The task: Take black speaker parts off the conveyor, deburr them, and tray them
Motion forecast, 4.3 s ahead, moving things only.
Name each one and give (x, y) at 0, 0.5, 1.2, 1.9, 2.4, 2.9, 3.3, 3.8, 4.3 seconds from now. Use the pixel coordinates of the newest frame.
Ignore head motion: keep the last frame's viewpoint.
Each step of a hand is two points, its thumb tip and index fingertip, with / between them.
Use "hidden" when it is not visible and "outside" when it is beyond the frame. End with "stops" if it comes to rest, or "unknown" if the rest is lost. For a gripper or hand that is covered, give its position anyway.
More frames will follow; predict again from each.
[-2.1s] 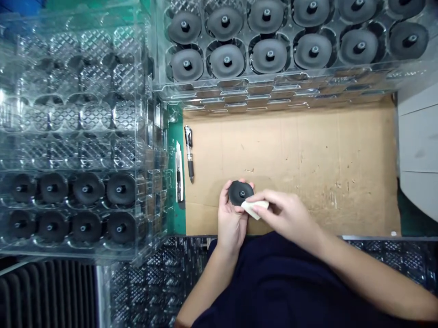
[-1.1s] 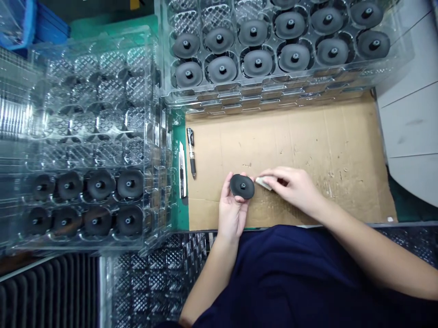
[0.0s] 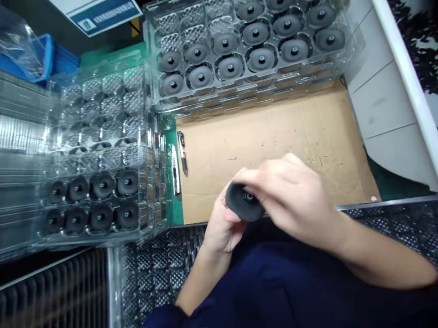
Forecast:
black oval speaker diaphragm: (244, 201) (252, 202) (235, 194) (241, 208) (243, 206) (247, 215) (236, 192) (229, 195) (224, 184)
white wedge sponge: (231, 193) (234, 180) (224, 182) (255, 172) (270, 167) (223, 190) (243, 184) (285, 181) (271, 182)
left hand: (244, 205)/(235, 176) (245, 209)/(246, 179) (241, 195)/(236, 173) (236, 202)/(243, 176) (224, 208)/(246, 182) (231, 209)/(248, 188) (235, 203)/(227, 172) (218, 215)/(220, 172) (213, 190)/(218, 170)
right hand: (256, 196)/(241, 192) (252, 185)/(236, 183) (253, 185)/(236, 172) (252, 199)/(232, 201) (270, 169)/(261, 162) (261, 191)/(239, 179) (254, 199)/(241, 180) (280, 187)/(270, 170) (275, 180)/(269, 176)

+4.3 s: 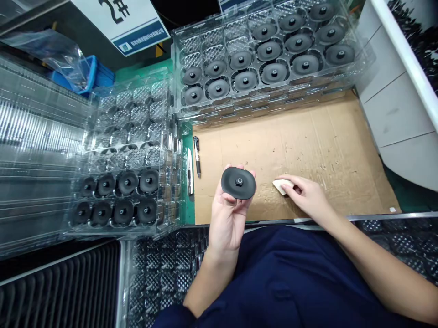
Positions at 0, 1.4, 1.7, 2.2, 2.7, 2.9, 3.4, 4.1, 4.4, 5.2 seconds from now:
black oval speaker diaphragm: (238, 183) (266, 230) (255, 216) (274, 207) (274, 201) (245, 236) (169, 253) hidden hidden hidden
white wedge sponge: (282, 186) hidden (262, 178) stops
left hand: (228, 187)/(232, 170) (267, 215)/(268, 196) (232, 214)/(262, 193) (278, 225)/(256, 176) (261, 202)/(271, 203) (232, 231)/(239, 240) (171, 252)/(167, 250) (215, 243)/(223, 228) (250, 180)/(252, 153) (323, 163)/(386, 96)
right hand: (286, 184)/(279, 179) (261, 201)/(242, 204) (271, 170)/(262, 163) (317, 200)/(334, 171) (284, 195)/(287, 200) (251, 181)/(261, 184) (250, 165)/(251, 164) (243, 165)/(246, 168) (254, 146)/(239, 156) (367, 106)/(342, 131)

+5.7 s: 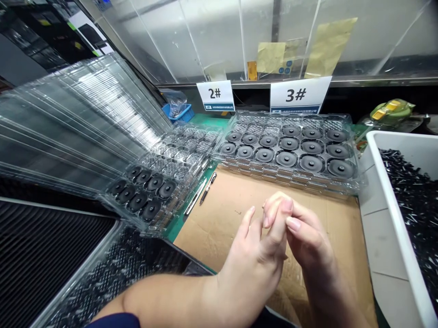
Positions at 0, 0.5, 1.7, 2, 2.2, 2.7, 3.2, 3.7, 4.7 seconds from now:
left hand: (273, 244)/(288, 218) (274, 241)/(293, 215) (276, 242)/(289, 215) (276, 244)/(287, 217) (277, 244)/(290, 218) (276, 245)/(293, 218) (285, 262)/(289, 218) (255, 246)/(265, 245) (220, 223)/(221, 206)
right hand: (286, 220)/(272, 230) (288, 221)/(275, 231) (286, 222)/(275, 235) (286, 222)/(276, 236) (285, 223)/(275, 239) (285, 230)/(273, 236) (274, 230)/(258, 221) (259, 229)/(258, 233) (265, 193)/(269, 194)

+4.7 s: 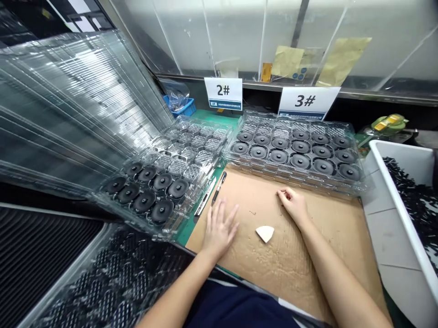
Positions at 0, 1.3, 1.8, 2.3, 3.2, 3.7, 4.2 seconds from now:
white wedge sponge: (265, 234) (265, 234) (265, 234) (265, 234) (265, 234) (261, 244) (234, 229)
black oval speaker diaphragm: hidden hidden hidden outside (234, 268) (233, 242) (235, 247)

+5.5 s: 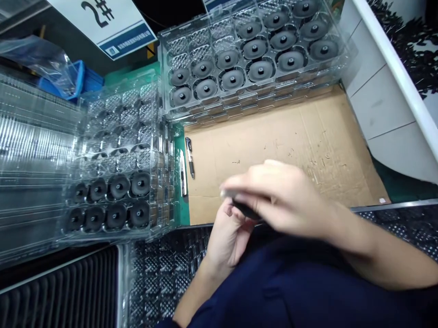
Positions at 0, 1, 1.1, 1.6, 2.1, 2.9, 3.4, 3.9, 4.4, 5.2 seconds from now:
white wedge sponge: (227, 193) (225, 204) (238, 217) (260, 185) (251, 173) (241, 201) (230, 183) (274, 173) (245, 206) (244, 197)
black oval speaker diaphragm: (246, 209) (234, 191) (231, 195) (243, 198) (255, 202) (247, 203) (242, 203) (242, 209) (236, 203) (234, 195)
left hand: (247, 202)/(246, 187) (238, 201)/(228, 179) (239, 201)/(228, 178) unknown
right hand: (245, 193)/(227, 188) (241, 202)/(226, 193) (240, 205)/(225, 201) (276, 200)/(258, 196) (264, 181)/(248, 176) (248, 204)/(231, 203) (253, 189)/(235, 186) (272, 186)/(260, 173) (259, 215)/(244, 193) (262, 208)/(243, 196)

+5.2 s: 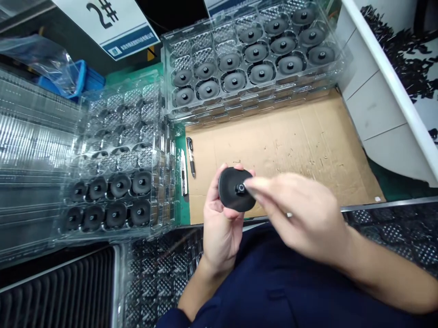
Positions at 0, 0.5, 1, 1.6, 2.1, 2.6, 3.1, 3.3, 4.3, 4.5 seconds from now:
white wedge sponge: (250, 188) (288, 172) (230, 211) (284, 186) (240, 186) (219, 187) hidden hidden (243, 180) (233, 217)
black oval speaker diaphragm: (237, 189) (239, 185) (243, 192) (240, 205) (244, 202) (243, 206) (236, 200) (241, 217) (236, 197) (228, 198)
left hand: (244, 198)/(224, 170) (239, 198)/(227, 167) (249, 203)/(238, 172) (220, 213)/(242, 180) (237, 205)/(240, 179) (236, 199)/(245, 185) (218, 208)/(233, 180) (227, 205)/(244, 189) (220, 204)/(230, 179) (231, 200)/(228, 179)
right hand: (265, 200)/(247, 189) (285, 180)/(276, 164) (256, 212)/(237, 201) (283, 183)/(276, 177) (253, 195)/(234, 188) (248, 187)/(227, 185) (264, 183)/(256, 181) (246, 198)/(226, 197) (251, 194)/(235, 174) (231, 212)/(216, 205)

